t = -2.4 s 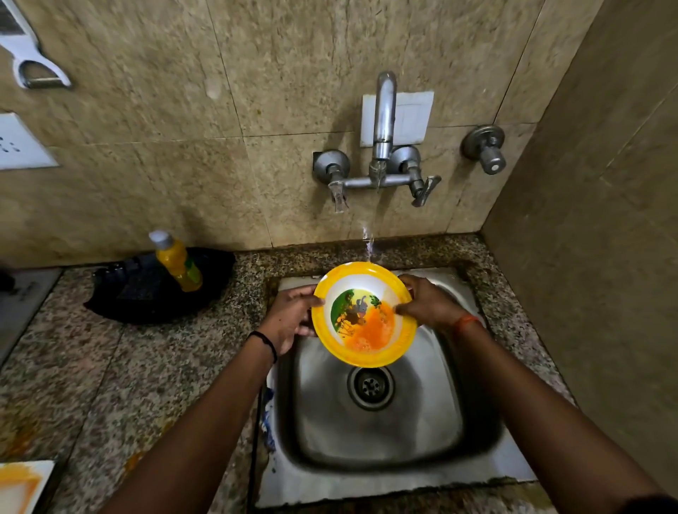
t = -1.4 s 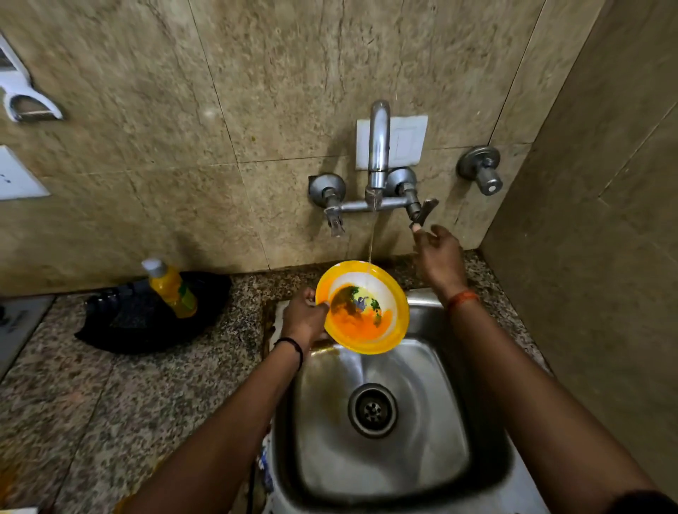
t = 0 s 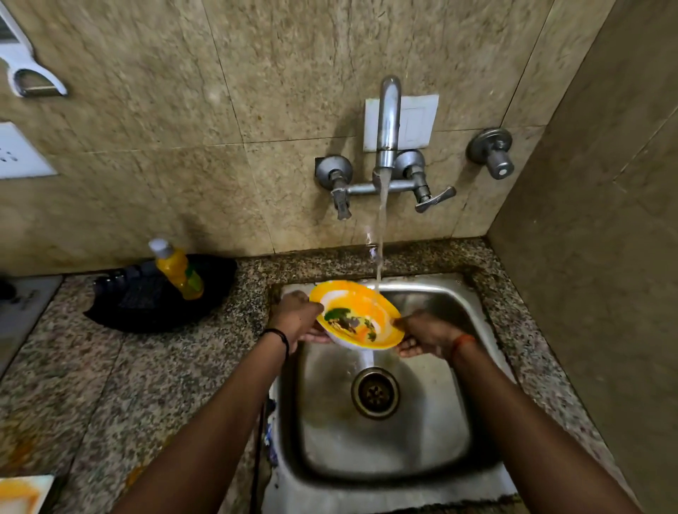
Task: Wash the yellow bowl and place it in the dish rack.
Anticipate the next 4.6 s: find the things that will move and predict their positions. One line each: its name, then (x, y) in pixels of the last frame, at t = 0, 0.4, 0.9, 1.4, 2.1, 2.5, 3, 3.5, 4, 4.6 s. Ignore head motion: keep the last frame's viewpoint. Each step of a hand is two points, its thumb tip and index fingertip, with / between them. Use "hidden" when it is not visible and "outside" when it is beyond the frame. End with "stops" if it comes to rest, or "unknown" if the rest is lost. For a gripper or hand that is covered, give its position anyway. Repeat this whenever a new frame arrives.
yellow-rimmed bowl with white underside: (357, 315) (348, 290) (377, 316) (365, 299) (376, 293) (376, 282) (369, 296) (379, 290) (365, 303) (372, 291)
left hand: (322, 308)/(324, 307) (310, 299)/(306, 294) (340, 315)/(347, 325) (324, 292)/(327, 288) (345, 281)/(348, 277) (350, 279)/(353, 270) (356, 282)/(360, 271) (348, 288)/(350, 273) (324, 286)/(332, 279) (411, 291)/(375, 246)
right hand: (392, 321)/(388, 336) (389, 293)/(383, 296) (420, 306)/(412, 318) (399, 313)/(400, 303) (429, 324)/(412, 301) (371, 306)/(380, 269) (372, 251)/(374, 243) (345, 285)/(353, 253) (402, 279)/(389, 281) (404, 279)/(394, 274)

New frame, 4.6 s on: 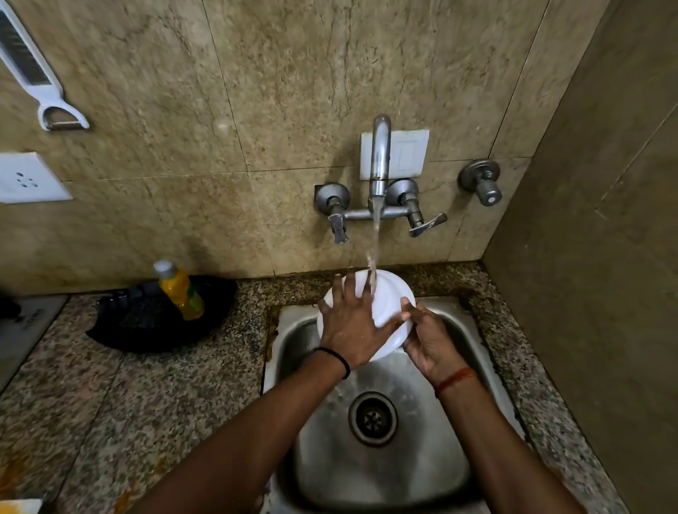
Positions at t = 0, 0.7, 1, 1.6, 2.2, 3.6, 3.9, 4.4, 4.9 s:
yellow-rimmed bowl with white underside: (368, 313) (357, 314) (353, 322) (357, 326) (367, 316) (358, 324) (351, 311) (375, 318) (374, 336)
left hand: (404, 312)/(370, 268) (400, 325)/(374, 269) (391, 328)/(360, 272) (393, 347)/(374, 294) (400, 339)/(394, 276) (395, 337)/(373, 279) (357, 273)/(362, 291) (326, 295)/(347, 312) (332, 329)/(336, 340)
right hand: (398, 301)/(389, 296) (409, 304)/(418, 282) (356, 264)/(345, 256) (313, 254)/(335, 270) (414, 227)/(408, 232) (356, 237)/(364, 264) (393, 283)/(401, 276) (416, 315)/(415, 301) (410, 332)/(416, 340)

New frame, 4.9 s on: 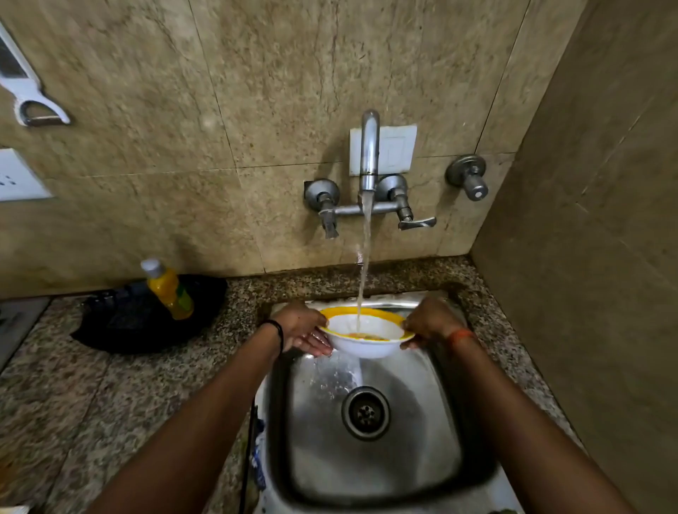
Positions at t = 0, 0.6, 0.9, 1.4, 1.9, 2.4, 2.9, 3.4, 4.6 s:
yellow-rimmed bowl with white underside: (366, 331) (368, 313) (388, 309) (381, 299) (377, 289) (374, 302) (389, 312) (299, 313) outside
left hand: (324, 325)/(328, 335) (334, 302)/(331, 304) (378, 289)/(380, 267) (368, 279)/(371, 262) (347, 289)/(358, 272) (318, 330)/(332, 308) (332, 328)/(339, 300) (227, 343)/(232, 325) outside
right hand: (401, 326)/(407, 333) (405, 265)/(414, 257) (410, 223)/(405, 231) (407, 219)/(413, 224) (393, 261)/(396, 272) (410, 308)/(406, 308) (421, 313)/(418, 306) (334, 312)/(331, 302) outside

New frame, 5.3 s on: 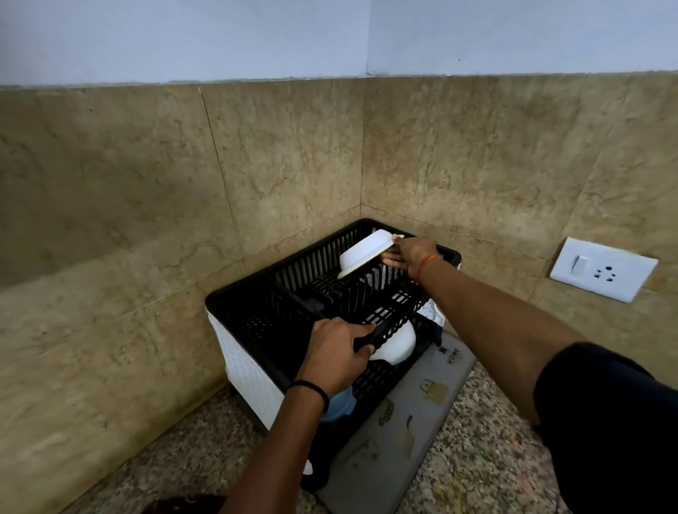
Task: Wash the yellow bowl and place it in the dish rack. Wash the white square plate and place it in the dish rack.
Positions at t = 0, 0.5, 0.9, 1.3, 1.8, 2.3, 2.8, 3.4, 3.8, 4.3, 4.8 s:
left hand: (372, 341)/(377, 320) (377, 340)/(380, 326) outside outside outside outside outside outside outside outside outside
right hand: (389, 242)/(388, 248) (414, 289)/(409, 283) outside outside outside unknown

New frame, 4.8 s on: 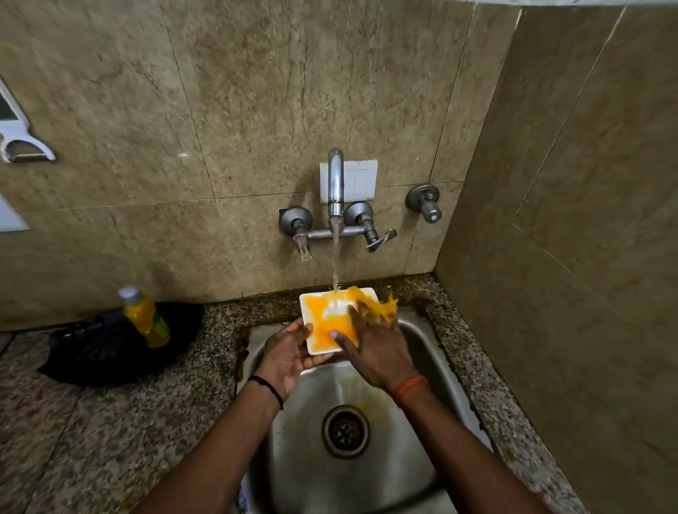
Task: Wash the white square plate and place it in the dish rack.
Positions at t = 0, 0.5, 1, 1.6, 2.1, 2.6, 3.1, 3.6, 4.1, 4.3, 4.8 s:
white square plate: (341, 319) (335, 326) (344, 299) (333, 309) (338, 296) (338, 295) (348, 299) (346, 299) (341, 312) (341, 311) (322, 305)
left hand: (313, 326)/(319, 319) (301, 327)/(304, 323) (337, 302)/(317, 283) (362, 309)/(343, 271) (369, 311)/(370, 281) (319, 285)/(311, 279) (340, 314)/(351, 294) (314, 302)/(306, 295) (321, 329)/(326, 331) (311, 318)/(317, 319) (277, 307)/(316, 333)
right hand: (334, 334)/(349, 304) (369, 356)/(347, 334) (366, 305)/(360, 305) (365, 308)/(355, 309) (374, 297)/(362, 296) (373, 307)/(362, 302) (379, 279)/(342, 296) (361, 306)/(361, 305) (364, 304)/(353, 297) (369, 321)/(361, 314) (356, 305)/(354, 290)

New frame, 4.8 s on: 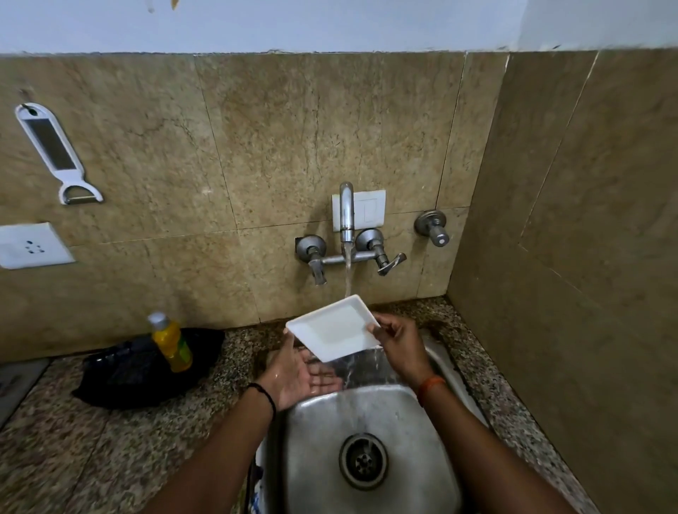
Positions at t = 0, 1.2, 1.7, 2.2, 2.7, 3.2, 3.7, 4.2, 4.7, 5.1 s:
white square plate: (336, 327) (350, 308) (357, 311) (344, 326) (345, 320) (357, 319) (366, 314) (357, 325) (345, 321) (314, 317)
left hand: (293, 329)/(330, 355) (366, 337)/(359, 303) (356, 329)/(355, 302) (322, 329)/(323, 319) (318, 330)/(323, 317) (331, 327)/(337, 311) (338, 309)/(348, 300) (353, 300)/(354, 295) (336, 299)/(351, 289) (283, 301)/(291, 286)
right hand: (369, 326)/(366, 313) (369, 316)/(361, 306) (373, 318)/(370, 311) (366, 325)/(382, 291) (325, 347)/(329, 318) (378, 291)/(381, 282) (378, 264)/(383, 269) (382, 264)/(385, 268) (379, 287)/(384, 290) (348, 303)/(331, 310)

